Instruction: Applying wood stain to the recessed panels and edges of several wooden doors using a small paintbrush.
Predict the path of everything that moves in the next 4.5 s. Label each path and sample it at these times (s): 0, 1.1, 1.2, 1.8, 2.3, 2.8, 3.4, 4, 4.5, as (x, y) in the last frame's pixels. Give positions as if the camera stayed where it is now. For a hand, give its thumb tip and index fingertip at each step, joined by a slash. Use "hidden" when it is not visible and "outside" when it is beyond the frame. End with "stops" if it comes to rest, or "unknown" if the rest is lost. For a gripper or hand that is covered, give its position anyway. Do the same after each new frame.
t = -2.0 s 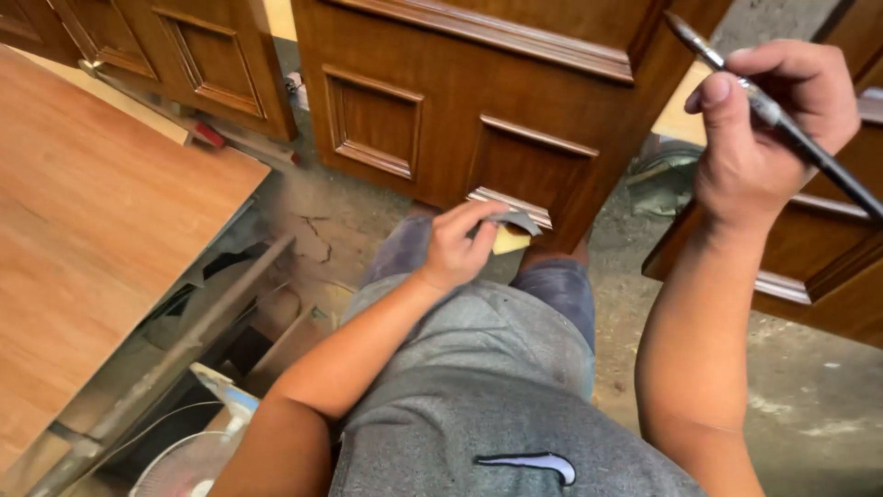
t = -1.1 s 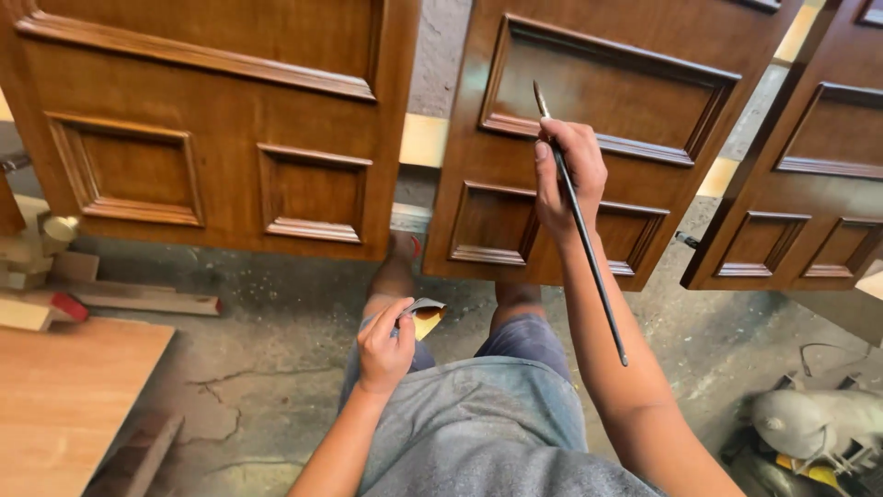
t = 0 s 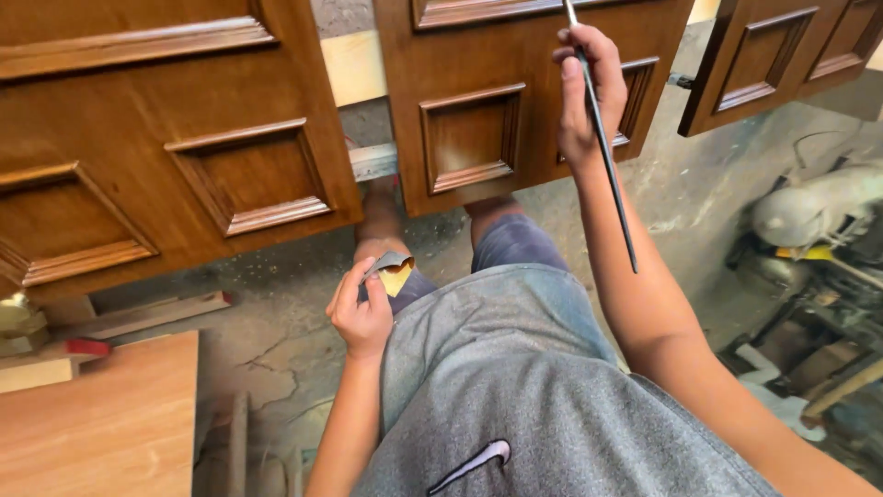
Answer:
long black-handled paintbrush: (597, 121) (855, 26) (851, 7) outside outside outside outside outside outside
small folded yellow and grey stain cup: (393, 272) (631, 111) (634, 107) (650, 101) (642, 113) (613, 130) (599, 131) stops
left hand: (367, 277)/(371, 265) (606, 107)/(624, 88) (611, 106)/(627, 88) (632, 93)/(643, 81) (623, 105)/(632, 92) (594, 126)/(597, 114) (581, 128)/(580, 116) stops
right hand: (573, 65)/(572, 35) outside outside outside outside outside outside outside outside

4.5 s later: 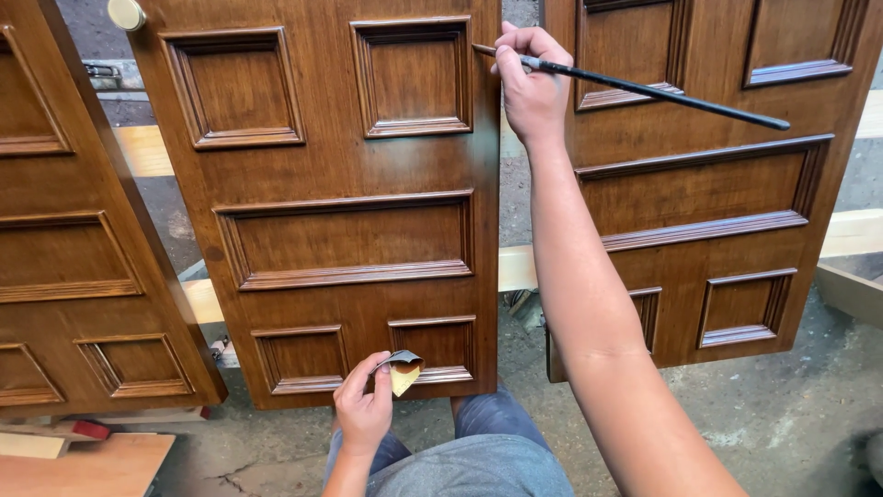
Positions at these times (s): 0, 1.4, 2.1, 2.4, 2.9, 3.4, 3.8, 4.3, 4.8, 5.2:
long black-handled paintbrush: (629, 86) (662, 176) (435, 212) (353, 237) (268, 295) (272, 340) (293, 372) (252, 402) (250, 397) (249, 421)
small folded yellow and grey stain cup: (403, 371) (399, 380) (338, 407) (289, 433) (207, 457) (221, 457) (242, 457) (241, 465) (235, 468) (233, 468)
left hand: (383, 367)/(385, 355) (378, 376)/(380, 364) (314, 408)/(322, 394) (268, 435)/(273, 422) (187, 456)/(191, 446) (201, 457)/(205, 446) (224, 460)/(223, 450) (221, 465)/(221, 455) (215, 468)/(218, 457) (214, 467)/(218, 457)
right hand: (504, 45)/(496, 51) (545, 102)/(538, 101) (350, 165)/(355, 158) (271, 207)/(281, 198) (197, 267)/(211, 269) (203, 314)/(231, 325) (225, 350)/(229, 341) (190, 369)/(187, 360) (188, 356)/(189, 350) (198, 390)/(196, 383)

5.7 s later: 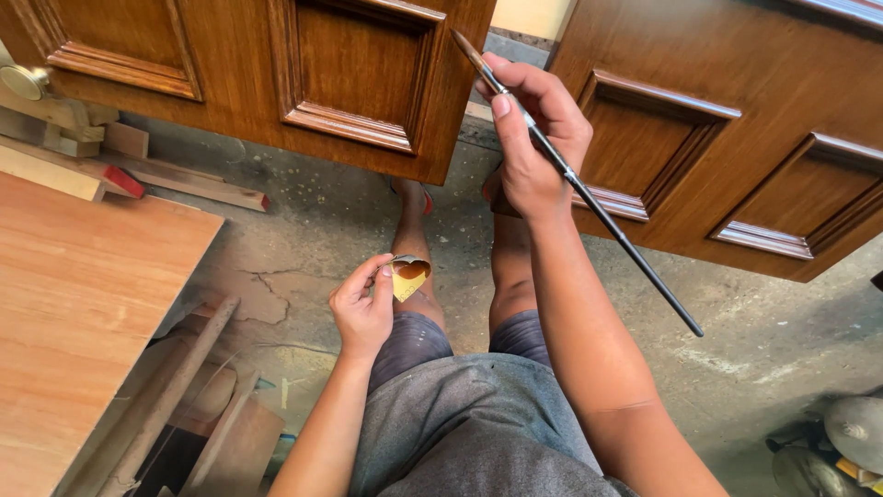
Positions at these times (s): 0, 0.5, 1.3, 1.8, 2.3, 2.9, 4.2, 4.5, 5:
long black-handled paintbrush: (573, 179) (570, 175) (575, 192) (570, 204) (566, 214) (561, 228) (608, 349) (591, 355) (583, 365)
small folded yellow and grey stain cup: (408, 276) (408, 277) (410, 279) (410, 282) (410, 283) (408, 283) (435, 252) stops
left hand: (385, 269)/(388, 258) (384, 270)/(387, 257) (385, 272)/(389, 260) (387, 275)/(390, 263) (385, 277)/(388, 264) (384, 277)/(387, 265) (405, 248)/(410, 235) stops
right hand: (500, 97)/(497, 69) (494, 87)/(493, 64) (491, 106)/(489, 87) (484, 121)/(482, 103) (481, 134)/(477, 117) (476, 149)/(472, 134) (477, 275)/(481, 278) (472, 270)/(475, 271) (471, 273)/(473, 274)

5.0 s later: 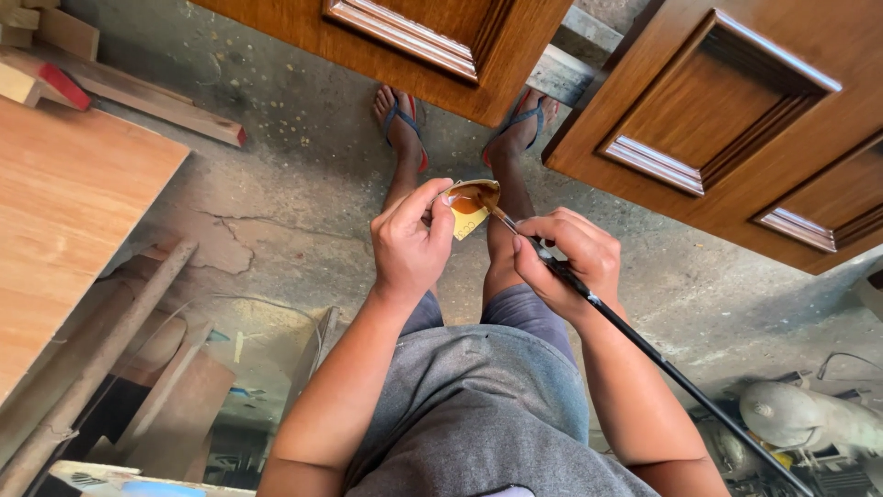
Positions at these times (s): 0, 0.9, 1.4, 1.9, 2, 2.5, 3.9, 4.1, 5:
long black-handled paintbrush: (637, 340) (684, 260) (669, 226) (631, 205) (630, 205) (620, 206) (615, 216) stops
small folded yellow and grey stain cup: (470, 207) (466, 209) (447, 215) stops
left hand: (438, 196)/(451, 182) (435, 195)/(446, 184) (417, 206)/(427, 194) (412, 201)/(420, 189) (412, 201)/(420, 189) (412, 200)/(419, 189) (417, 200)/(426, 188) stops
right hand: (517, 232)/(518, 234) (565, 203)/(572, 208) (577, 149)/(578, 134) (549, 103)/(554, 101) (546, 101)/(553, 98) (541, 103)/(548, 99) (532, 116)/(539, 107) (529, 114)/(535, 106) (527, 120)/(531, 118)

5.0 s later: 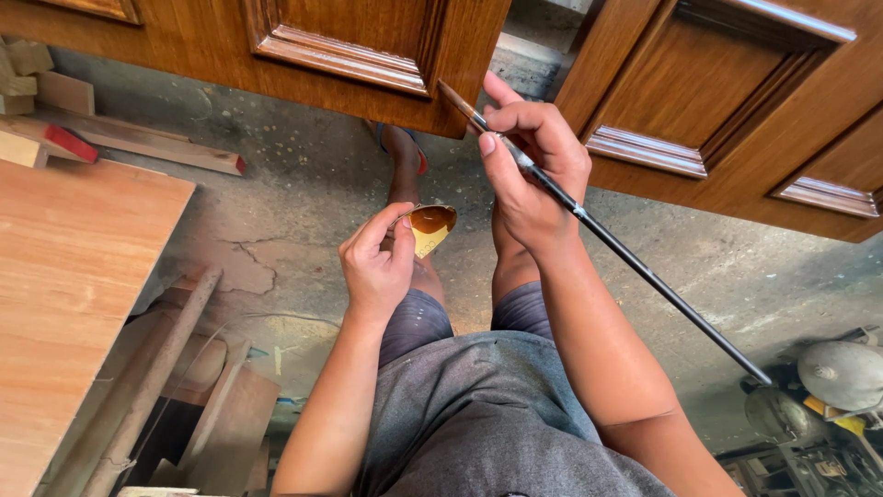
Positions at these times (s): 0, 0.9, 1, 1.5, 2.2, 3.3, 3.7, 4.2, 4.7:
long black-handled paintbrush: (595, 226) (605, 232) (605, 228) (602, 228) (647, 174) outside hidden hidden outside
small folded yellow and grey stain cup: (430, 228) (430, 225) (431, 224) (435, 223) (353, 225) (183, 189) (162, 182) (88, 172) (12, 176)
left hand: (401, 221)/(409, 207) (400, 220)/(408, 205) (401, 219)/(409, 205) (404, 218)/(412, 204) (322, 218)/(328, 206) (154, 186)/(149, 168) (120, 175)/(121, 153) (44, 162)/(42, 138) outside
right hand: (486, 133)/(491, 129) (484, 140)/(487, 144) (486, 141)/(491, 138) (483, 140)/(486, 136) (517, 92)/(545, 89) outside unknown

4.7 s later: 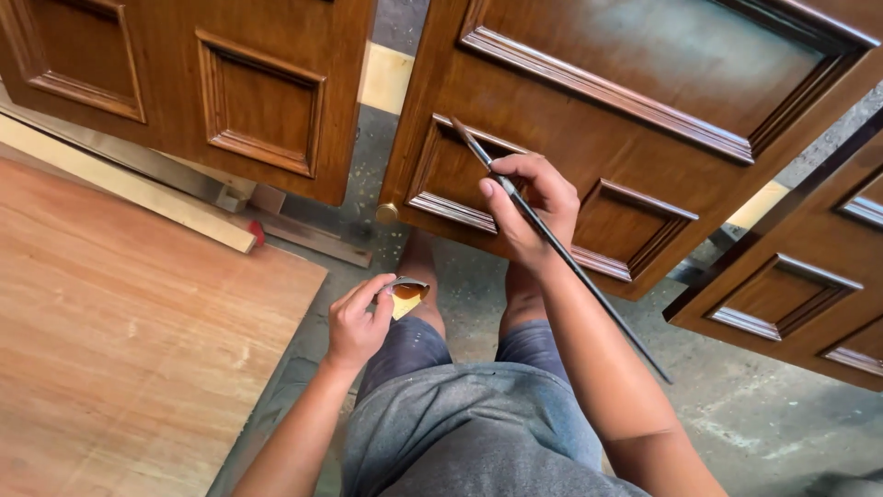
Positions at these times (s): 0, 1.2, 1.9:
long black-handled paintbrush: (557, 246) (470, 185) (504, 161)
small folded yellow and grey stain cup: (407, 295) (270, 272) (236, 227)
left hand: (385, 287)/(394, 276) (251, 270)/(256, 258) (216, 219)/(222, 206)
right hand: (485, 179)/(496, 161) (380, 105)/(391, 112) (410, 71)/(425, 67)

